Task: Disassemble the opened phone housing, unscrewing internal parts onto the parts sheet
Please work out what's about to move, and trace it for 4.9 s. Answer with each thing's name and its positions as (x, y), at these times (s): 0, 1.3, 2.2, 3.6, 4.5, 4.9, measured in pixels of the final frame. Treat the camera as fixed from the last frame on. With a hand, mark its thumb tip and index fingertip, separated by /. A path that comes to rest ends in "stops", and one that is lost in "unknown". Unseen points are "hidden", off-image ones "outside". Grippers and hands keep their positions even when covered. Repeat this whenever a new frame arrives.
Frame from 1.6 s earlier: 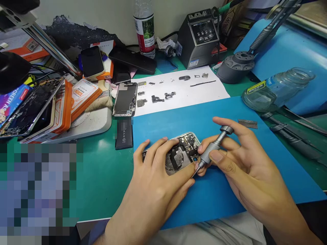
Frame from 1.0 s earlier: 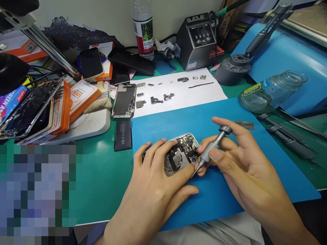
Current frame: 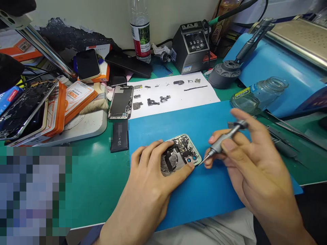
opened phone housing: (174, 157) (174, 162) (175, 162) (176, 166) (176, 156) (174, 156)
gray precision screwdriver: (222, 142) hidden (207, 145) (217, 148) (252, 131) (218, 93)
left hand: (166, 170)/(194, 161) (183, 174)/(196, 165) (181, 174)/(195, 166) (176, 177)/(198, 170) (166, 172)/(196, 164) (170, 172)/(196, 164)

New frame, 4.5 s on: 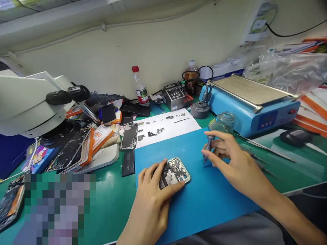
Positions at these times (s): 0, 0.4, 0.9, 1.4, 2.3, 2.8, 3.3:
gray precision screwdriver: (208, 150) (187, 126) (192, 127) (182, 166) stops
left hand: (162, 190)/(183, 180) (165, 190)/(183, 180) (173, 187)/(184, 180) (176, 188)/(180, 182) (172, 187)/(181, 181) stops
right hand: (203, 147)/(204, 129) (182, 127)/(182, 128) (187, 125)/(192, 118) (178, 161)/(182, 146) stops

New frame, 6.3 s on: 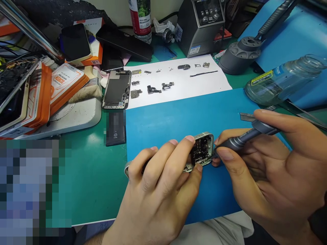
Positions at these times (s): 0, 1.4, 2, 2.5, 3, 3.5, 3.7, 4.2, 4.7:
opened phone housing: (179, 158) (177, 158) (179, 156) (179, 158) (179, 151) (173, 157) (173, 158) (175, 155) (176, 156)
gray precision screwdriver: (240, 140) (227, 135) (229, 135) (223, 137) (267, 130) (248, 126) (251, 128) (253, 129) (255, 128)
left hand: (189, 171)/(201, 165) (193, 172)/(199, 168) (193, 173)/(200, 165) (191, 172)/(201, 167) (179, 173)/(205, 163) (143, 165)/(151, 145) (168, 169)/(169, 145) (178, 160)/(178, 139) (177, 182)/(186, 138)
right hand: (218, 143)/(234, 104) (214, 130)/(214, 115) (215, 129)/(218, 121) (215, 128)/(220, 121) (250, 123)/(242, 102) (247, 128)/(231, 112) (246, 130)/(230, 115) (248, 129)/(229, 115) (250, 127)/(233, 114)

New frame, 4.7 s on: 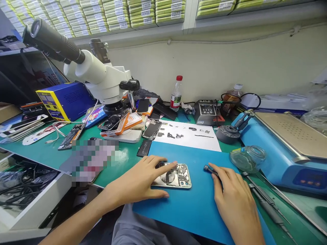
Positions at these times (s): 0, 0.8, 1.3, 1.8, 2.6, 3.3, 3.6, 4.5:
opened phone housing: (170, 175) (174, 167) (175, 172) (175, 172) (176, 171) (161, 167) (159, 169) (158, 171)
gray precision screwdriver: (217, 176) (221, 177) (225, 178) (224, 178) (221, 183) stops
small SIM card tray: (201, 129) (201, 129) (201, 129) (201, 129) (203, 127) (156, 155) (157, 160) hidden
left hand: (166, 192)/(177, 164) (182, 179)/(178, 151) (154, 167)/(156, 169) (152, 162)/(155, 158) (189, 189)/(184, 159) (153, 180)/(147, 172) (152, 179)/(148, 176) (151, 179)/(147, 173)
right hand: (214, 174)/(209, 164) (217, 174)/(211, 166) (223, 177)/(215, 165) (216, 174)/(214, 164) (196, 132)/(199, 127) (150, 149)/(154, 150) (149, 153)/(154, 156) (148, 164)/(150, 158)

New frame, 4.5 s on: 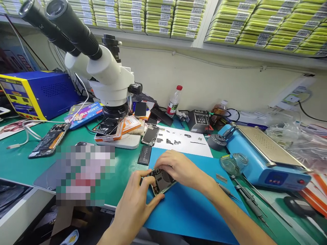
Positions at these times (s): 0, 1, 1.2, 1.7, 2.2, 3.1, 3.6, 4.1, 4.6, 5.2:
opened phone housing: (163, 180) (164, 177) (162, 180) (163, 179) (168, 177) (172, 185) (176, 191) (183, 194) (179, 192) (179, 192)
small SIM card tray: hidden hidden hidden hidden (163, 146) (179, 143) (184, 145) (189, 147) (195, 149) (195, 149)
small black rectangular phone component: (160, 135) (160, 135) (160, 135) (160, 135) (160, 135) (160, 135) (163, 134) (163, 139) (159, 163) (159, 164)
left hand: (155, 188)/(154, 184) (156, 188)/(153, 182) (156, 187)/(154, 182) (156, 188)/(154, 183) (156, 188)/(155, 184) (169, 208)/(161, 183) (168, 212)/(164, 197) (173, 219)/(169, 202) (160, 162)/(158, 156) (162, 167)/(161, 159)
right hand: (155, 174)/(154, 166) (164, 170)/(159, 162) (159, 170)/(154, 165) (158, 165)/(153, 165) (161, 150)/(163, 144) (177, 145)/(178, 140) (161, 136)/(163, 131) (161, 144)/(162, 137) (159, 168)/(158, 159) (159, 167)/(158, 158)

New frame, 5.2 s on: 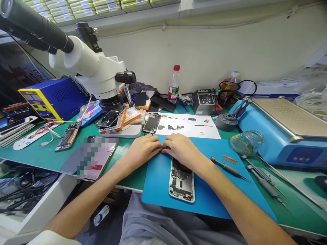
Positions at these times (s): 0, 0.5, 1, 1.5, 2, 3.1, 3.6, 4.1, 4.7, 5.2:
small black rectangular phone component: (162, 149) (163, 146) (185, 175) (175, 186) (171, 185) (169, 181) (168, 180) (176, 181) stops
left hand: (163, 151)/(163, 144) (161, 147)/(161, 140) (157, 145)/(156, 142) (149, 167)/(151, 168) (167, 192)/(172, 188) (165, 189)/(170, 187) (164, 189)/(169, 187) (161, 190)/(173, 187) (171, 183)/(181, 182) (154, 155)/(155, 156)
right hand: (161, 152)/(160, 144) (166, 147)/(166, 142) (193, 180)/(190, 177) (183, 187)/(181, 187) (178, 186)/(177, 186) (181, 189)/(172, 187) (181, 186)/(170, 191) (217, 178)/(208, 173) (267, 168)/(264, 169) (250, 163)/(254, 167)

